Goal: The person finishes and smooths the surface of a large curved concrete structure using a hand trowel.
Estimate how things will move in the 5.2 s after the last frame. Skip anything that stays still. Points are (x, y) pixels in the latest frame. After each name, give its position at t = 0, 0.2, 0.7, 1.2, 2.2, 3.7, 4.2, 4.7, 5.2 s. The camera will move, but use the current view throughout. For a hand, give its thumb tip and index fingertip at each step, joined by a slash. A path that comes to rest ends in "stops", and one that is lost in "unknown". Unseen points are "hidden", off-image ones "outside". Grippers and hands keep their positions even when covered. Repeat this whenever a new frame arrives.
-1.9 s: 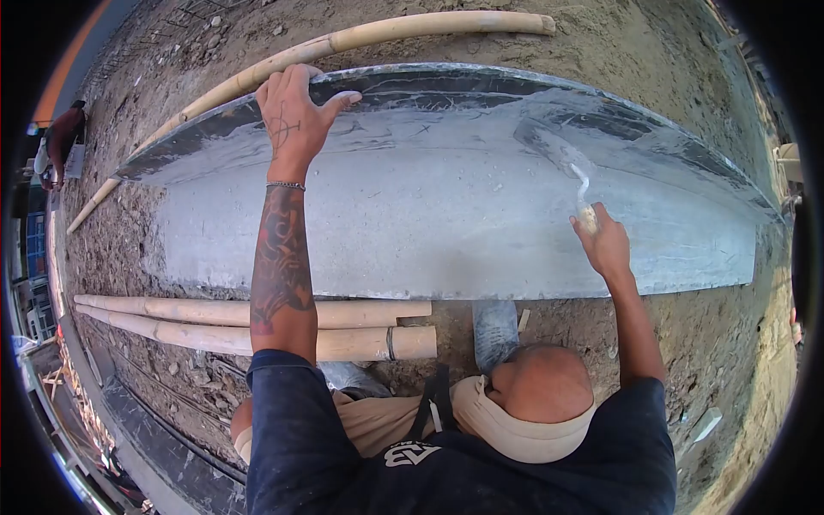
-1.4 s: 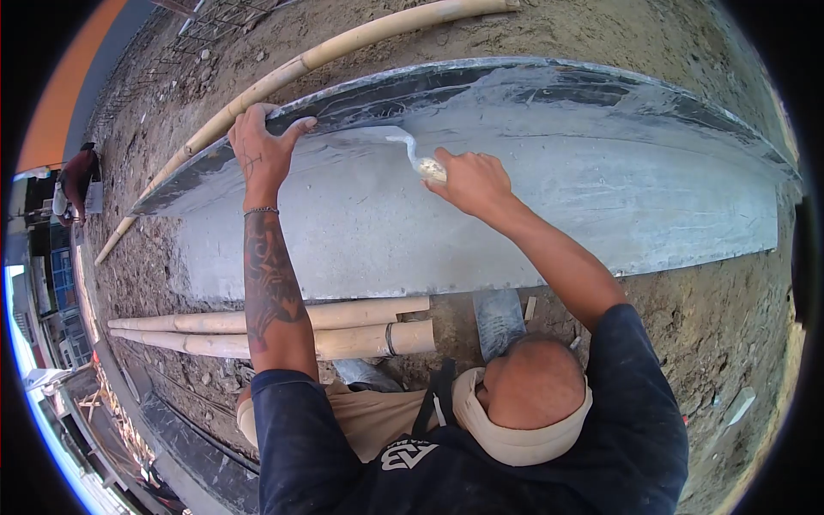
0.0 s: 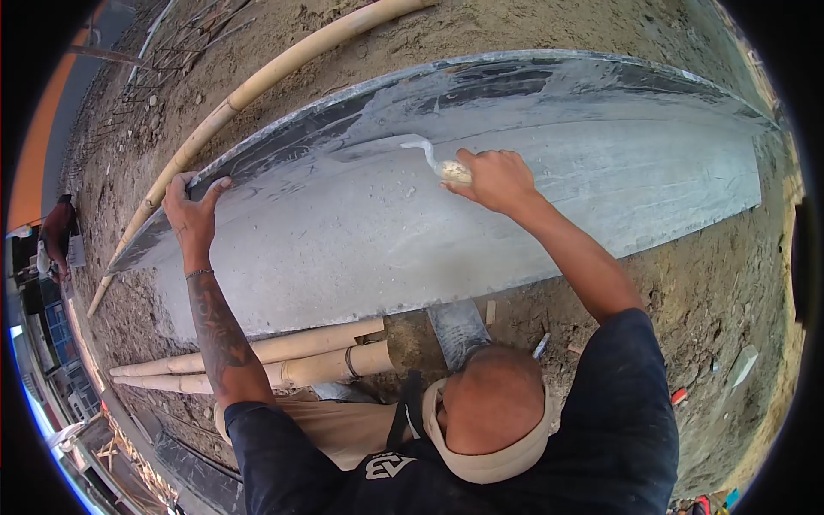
metal trowel with wooden handle: (415, 145) (550, 134) (505, 121) (602, 142) (399, 177) (626, 72) (612, 102) hidden (642, 334)
long L-shaped cement-coated panel: (431, 193) (434, 196) (428, 199) (417, 190) (466, 158) (399, 232) (386, 240) (292, 160) (335, 229)
left hand: (225, 179)/(196, 176) (224, 180)/(195, 177) (223, 182)/(195, 180) (226, 181)/(196, 178) (232, 169)/(197, 171) (227, 182)/(205, 179) (228, 188)/(238, 191) (66, 151)/(79, 156) (184, 308)/(221, 294)
right hand: (463, 186)/(485, 169) (569, 178)/(590, 170) (538, 166)/(561, 156) (608, 192)/(627, 192) (407, 190)/(380, 218) (564, 58)/(582, 100) (554, 58)/(556, 103) (694, 24)/(681, 53) (619, 298)/(595, 304)

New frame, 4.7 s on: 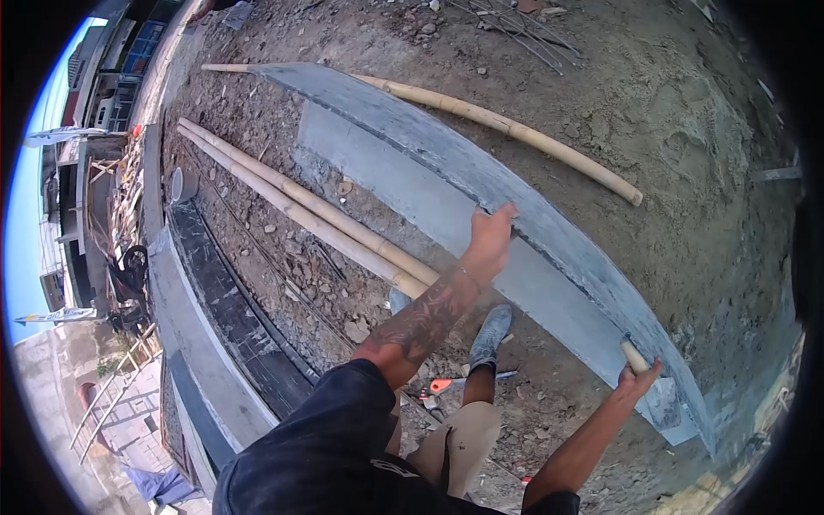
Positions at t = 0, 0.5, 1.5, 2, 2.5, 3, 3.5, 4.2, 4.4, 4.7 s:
metal trowel with wooden handle: (655, 390) (554, 401) (640, 373) (657, 314) (644, 296) (651, 300) (563, 327) (417, 257) (481, 295) (553, 304)
long L-shaped cement-coated panel: (528, 245) (499, 254) (567, 207) (526, 256) (498, 273) (504, 266) (490, 261) stops
left hand: (509, 212)/(500, 200) (434, 245)/(443, 244) (505, 194)/(497, 191) (483, 202)/(475, 207) (463, 218)/(450, 225) (472, 210)/(460, 218) (433, 261)/(431, 261) (341, 360)/(335, 347) (352, 365)/(346, 354) (337, 358)/(330, 346)
right hand: (657, 357)/(649, 354) (559, 383)/(550, 378) (631, 349)/(623, 352) (638, 300)/(636, 305) (623, 290)/(624, 295) (633, 291)/(632, 296) (551, 332)/(550, 336) (405, 277)/(415, 279) (470, 320)/(482, 315) (557, 322)/(567, 323)

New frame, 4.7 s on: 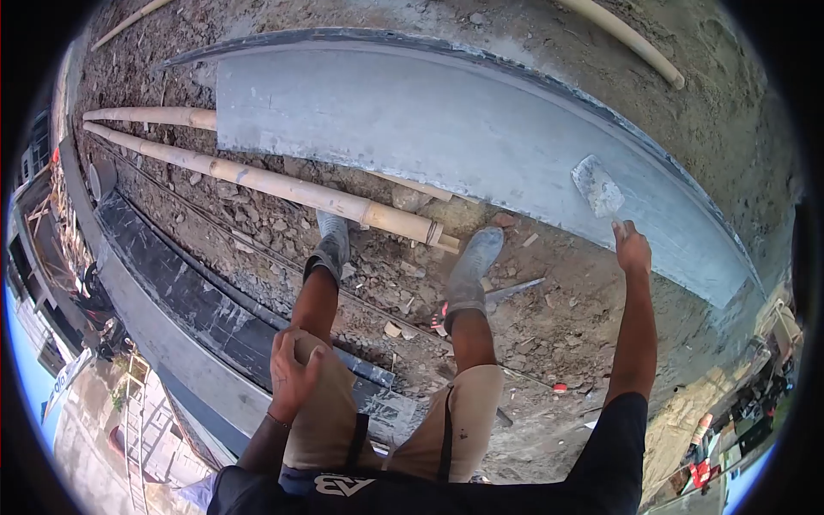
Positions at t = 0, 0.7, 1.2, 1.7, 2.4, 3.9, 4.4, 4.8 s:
metal trowel with wooden handle: (604, 198) (320, 73) (194, 137) (522, 145) (504, 126) (248, 102) (264, 112) (223, 126)
left hand: (321, 352)/(305, 336) (242, 309)/(233, 298) (248, 314)/(240, 305) (307, 330)/(290, 321) (284, 320)/(273, 312) (266, 318)/(261, 312) (268, 313)/(262, 308) (263, 311)/(257, 306)
right hand: (614, 224)/(623, 224) (323, 81)/(346, 70) (205, 158)/(216, 143) (549, 190)/(549, 159) (538, 151)/(530, 126) (263, 116)/(262, 96) (278, 121)/(277, 104) (235, 139)/(233, 120)

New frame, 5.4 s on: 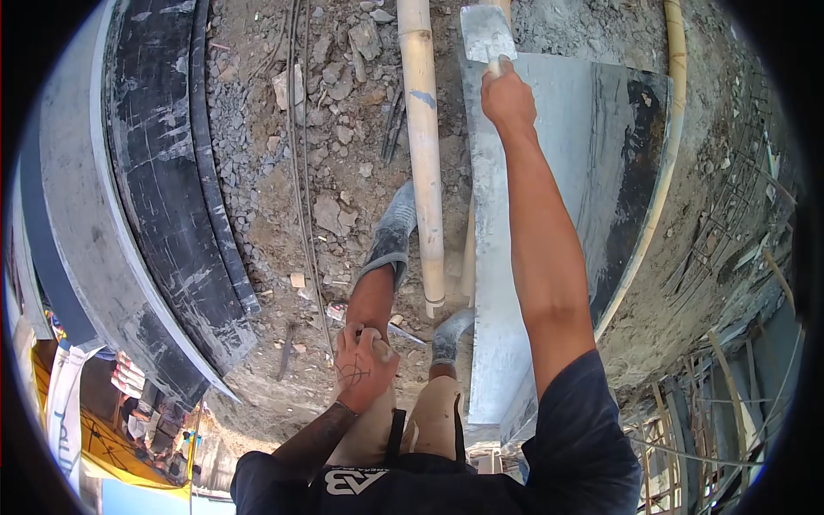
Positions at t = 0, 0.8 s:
metal trowel with wooden handle: (489, 44) (519, 140)
right hand: (490, 84)/(508, 68) (510, 195)/(529, 174)

